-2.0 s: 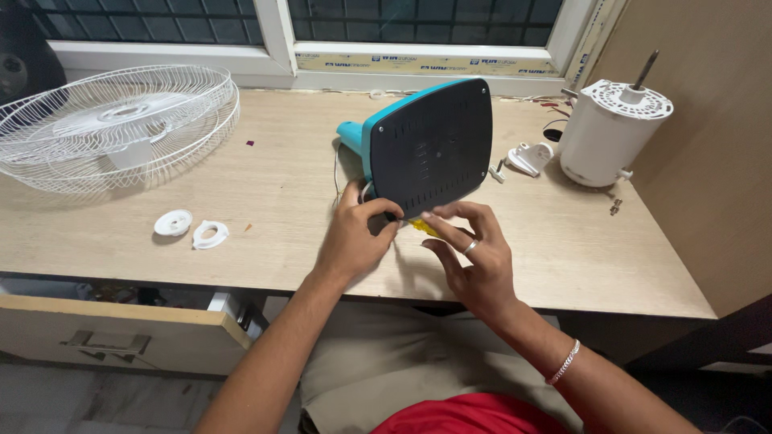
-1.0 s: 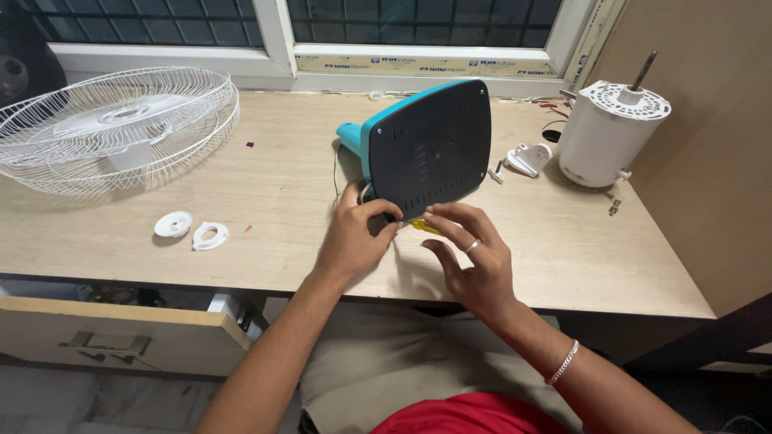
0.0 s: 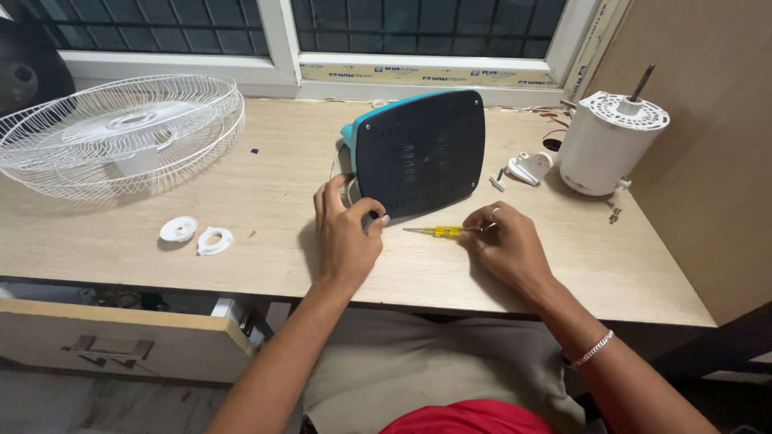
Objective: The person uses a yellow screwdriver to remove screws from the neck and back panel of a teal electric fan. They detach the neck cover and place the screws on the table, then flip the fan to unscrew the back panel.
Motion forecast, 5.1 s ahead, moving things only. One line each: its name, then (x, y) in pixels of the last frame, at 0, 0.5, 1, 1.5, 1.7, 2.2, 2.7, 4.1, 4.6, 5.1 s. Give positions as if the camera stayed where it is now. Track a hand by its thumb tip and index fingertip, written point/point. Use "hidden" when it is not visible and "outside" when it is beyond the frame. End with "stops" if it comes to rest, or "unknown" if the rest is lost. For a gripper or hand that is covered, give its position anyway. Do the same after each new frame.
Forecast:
yellow screwdriver: (443, 230) (442, 229) (445, 231) (452, 229) (453, 234) (425, 237) stops
left hand: (386, 223)/(381, 217) (387, 219)/(377, 211) (428, 241)/(416, 238) (436, 232)/(434, 231) (421, 233)/(432, 225) (346, 228)/(349, 214) (216, 246)/(208, 240) (211, 236)/(202, 228) (209, 227)/(203, 225) (214, 231)/(214, 229)
right hand: (462, 237)/(467, 227) (459, 234)/(462, 226) (444, 249)/(441, 231) (445, 238)/(448, 228) (433, 238)/(434, 231) (358, 223)/(353, 225) (280, 275)/(280, 264) stops

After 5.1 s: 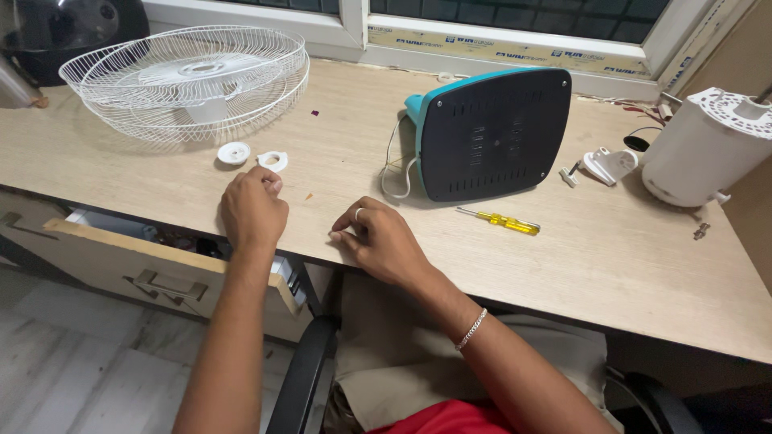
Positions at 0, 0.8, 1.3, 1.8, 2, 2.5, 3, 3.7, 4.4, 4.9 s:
teal fan base with black panel: (492, 135) (492, 135) (492, 135) (492, 135) (492, 135) (492, 135) (492, 138) (467, 107) stops
yellow screwdriver: (502, 221) (502, 221) (502, 221) (502, 221) (502, 221) (507, 215) (600, 141) (525, 165) (502, 172) (516, 183)
left hand: (276, 187)/(276, 185) (279, 184)/(273, 183) (281, 186)/(271, 183) (284, 177)/(276, 176) (350, 185)/(343, 179) (455, 221)/(436, 215) (449, 212)/(426, 203) (449, 149)/(390, 96) (440, 174)/(440, 145) (439, 183)/(438, 147)
right hand: (336, 239)/(338, 231) (334, 235)/(339, 231) (336, 236)/(339, 232) (387, 243)/(383, 236) (482, 229)/(480, 222) (508, 228)/(519, 218) (582, 140)/(571, 148) (512, 169)/(500, 177) (502, 181)/(498, 169) (497, 186)/(504, 177)

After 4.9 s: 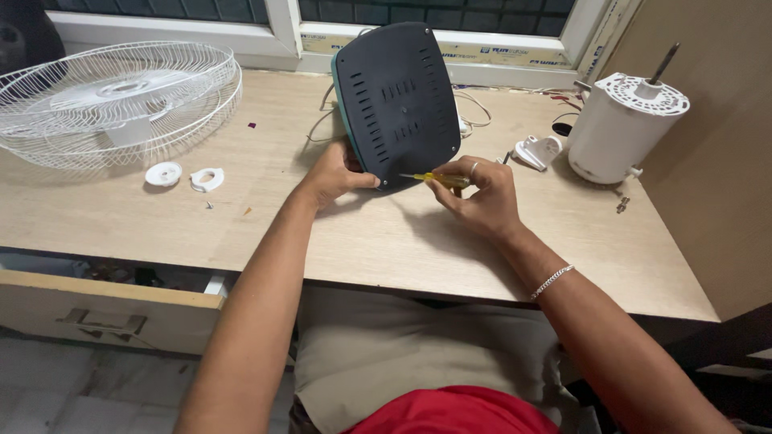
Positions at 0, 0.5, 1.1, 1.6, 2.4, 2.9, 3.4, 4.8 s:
yellow screwdriver: (437, 178) (441, 180) (440, 173) (438, 171) (434, 175) (431, 176) (432, 176) (425, 190)
right hand: (430, 182)/(436, 172) (425, 182)/(432, 179) (431, 178)/(449, 155) (428, 179)/(448, 152) (418, 183)/(436, 165) (418, 182)/(429, 165) (420, 181)/(427, 164) (409, 195)/(412, 180)

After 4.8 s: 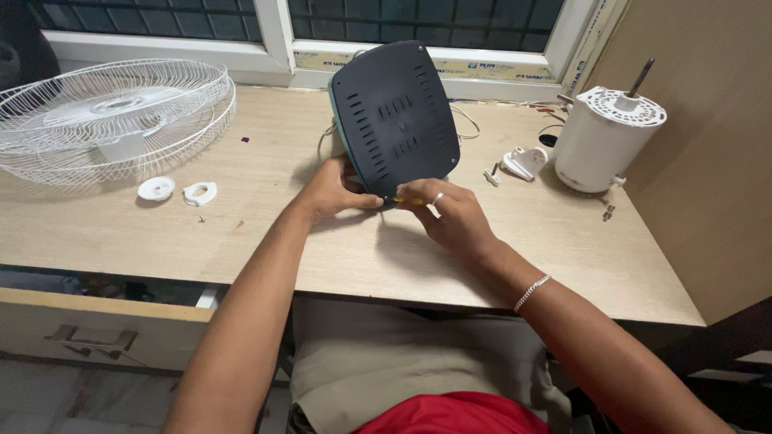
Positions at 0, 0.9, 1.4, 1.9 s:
yellow screwdriver: (413, 201) (424, 180) (429, 176) (423, 181)
right hand: (399, 207)/(402, 191) (414, 186)/(421, 167) (419, 180)/(430, 162) (413, 187)/(422, 170)

